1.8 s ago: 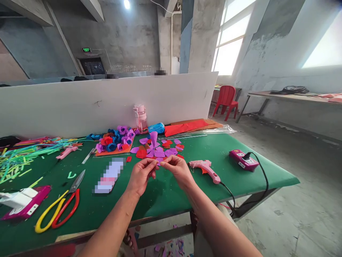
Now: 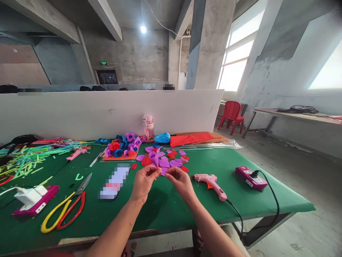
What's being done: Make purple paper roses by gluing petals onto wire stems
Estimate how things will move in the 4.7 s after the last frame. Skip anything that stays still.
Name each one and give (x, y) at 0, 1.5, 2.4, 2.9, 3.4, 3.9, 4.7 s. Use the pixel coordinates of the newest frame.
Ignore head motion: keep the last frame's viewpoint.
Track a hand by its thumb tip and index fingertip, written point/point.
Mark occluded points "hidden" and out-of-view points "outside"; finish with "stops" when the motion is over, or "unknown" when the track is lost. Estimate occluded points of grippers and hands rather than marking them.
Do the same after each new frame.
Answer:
purple paper rose on wire stem: (155, 158) (137, 151) (141, 152) (141, 153) (136, 152) stops
purple paper petal: hidden hidden hidden hidden hidden (169, 154) (161, 158)
left hand: (162, 170)/(161, 172) (139, 161)/(142, 162) (142, 162)/(145, 165) (142, 162)/(145, 165) (139, 162)/(140, 163) (141, 162)/(143, 164) (145, 162)/(147, 166)
right hand: (165, 174)/(166, 174) (162, 148)/(161, 150) (151, 150)/(150, 149) (147, 148)/(149, 148) (168, 149)/(167, 149) (172, 151)/(168, 149) (162, 158)/(162, 158)

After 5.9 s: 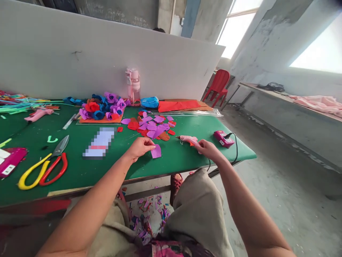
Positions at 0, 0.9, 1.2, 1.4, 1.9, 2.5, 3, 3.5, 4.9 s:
pink hot glue gun: (192, 142) (166, 150) (162, 150) (161, 151) (159, 151) (160, 151) (160, 151) (161, 150) (165, 149)
left hand: (158, 148)/(154, 148) (151, 150)/(153, 151) stops
right hand: (193, 144)/(197, 148) (173, 152)/(176, 158) (171, 153)/(171, 156) (169, 154)/(170, 158) (168, 154)/(168, 158) (168, 154)/(167, 155) (168, 154)/(166, 153) (169, 154)/(169, 156) (171, 152)/(172, 153)

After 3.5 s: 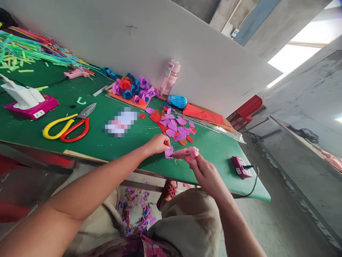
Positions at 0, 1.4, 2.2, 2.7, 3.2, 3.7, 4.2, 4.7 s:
purple paper rose on wire stem: (179, 136) (180, 136) (179, 137) (180, 137) (180, 136) (180, 136) (178, 127) (181, 117)
purple paper petal: (169, 151) (169, 151) (169, 152) (169, 153) (169, 152) (169, 152) (174, 145) (175, 138)
pink hot glue gun: (188, 154) (190, 154) (188, 154) (191, 154) (189, 155) (196, 155) (211, 154) (217, 158)
left hand: (167, 148)/(169, 149) (167, 148)/(169, 149) (167, 148)/(169, 149) (167, 148)/(169, 149) (168, 148)/(169, 149) (168, 149)/(169, 149) (176, 143)/(170, 141) (177, 134)/(172, 132)
right hand: (190, 160)/(187, 162) (193, 159)/(191, 160) (190, 160)/(190, 165) (193, 159)/(192, 163) (192, 160)/(191, 165) (198, 160)/(198, 168) (211, 156)/(207, 160) (215, 148)/(215, 153)

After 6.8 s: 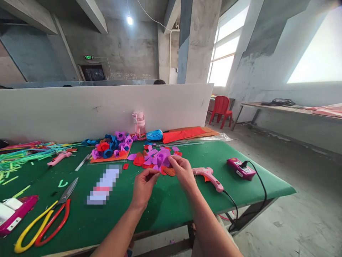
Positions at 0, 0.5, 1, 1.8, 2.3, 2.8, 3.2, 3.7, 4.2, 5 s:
purple paper rose on wire stem: (162, 157) (162, 157) (161, 156) (161, 157) (161, 158) (161, 157) (161, 157) (161, 157) (155, 159) (155, 158)
purple paper petal: (165, 157) (163, 158) (163, 158) (162, 159) (162, 159) (162, 158) (162, 159) (162, 158) (156, 160) (155, 158)
right hand: (168, 157)/(171, 167) (166, 158)/(166, 168) (165, 158)/(165, 168) (165, 159)/(162, 167) (165, 159)/(160, 166) (166, 159)/(163, 168) (165, 159)/(162, 168) (165, 159)/(162, 168) (160, 165)/(157, 165) (160, 164)/(154, 169)

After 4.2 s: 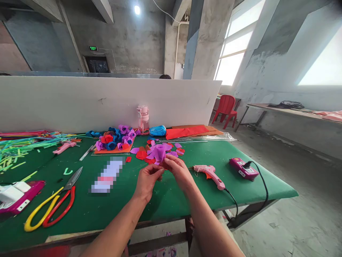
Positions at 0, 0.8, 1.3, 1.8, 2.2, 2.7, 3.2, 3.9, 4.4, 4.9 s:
left hand: (166, 169)/(163, 170) (165, 169)/(162, 170) (160, 164)/(160, 164) (157, 163)/(157, 163) (156, 162)/(156, 163) (155, 161)/(154, 163) (156, 162)/(154, 163) (155, 161)/(155, 159) stops
right hand: (164, 159)/(161, 159) (164, 158)/(157, 162) (163, 159)/(163, 157) (159, 164)/(159, 162) (159, 165)/(160, 163) (158, 165)/(161, 162) (158, 166)/(161, 163) (156, 166)/(158, 164) (159, 162)/(158, 163) (159, 162)/(158, 163)

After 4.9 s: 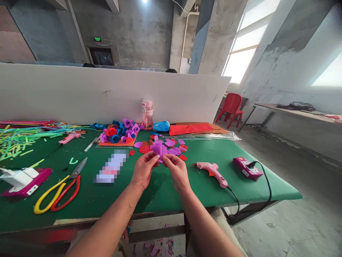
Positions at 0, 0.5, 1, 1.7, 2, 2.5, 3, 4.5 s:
purple paper rose on wire stem: (159, 149) (159, 150) (152, 149) (160, 150) (159, 149) (159, 149) (156, 148) (147, 148)
pink hot glue gun: (212, 171) (212, 171) (212, 171) (212, 171) (212, 171) (212, 171) (212, 170) (170, 159)
left hand: (160, 156)/(159, 154) (161, 156)/(159, 155) (156, 154)/(154, 154) (162, 157)/(162, 156) (161, 156)/(160, 155) (160, 157)/(157, 155) (158, 155)/(156, 154) (150, 153)/(148, 153)
right hand: (163, 156)/(162, 158) (163, 158)/(160, 157) (163, 159)/(158, 154) (164, 159)/(164, 159) (161, 159)/(163, 157) (176, 151)/(173, 151) (216, 178)/(220, 181) (170, 170)/(169, 165)

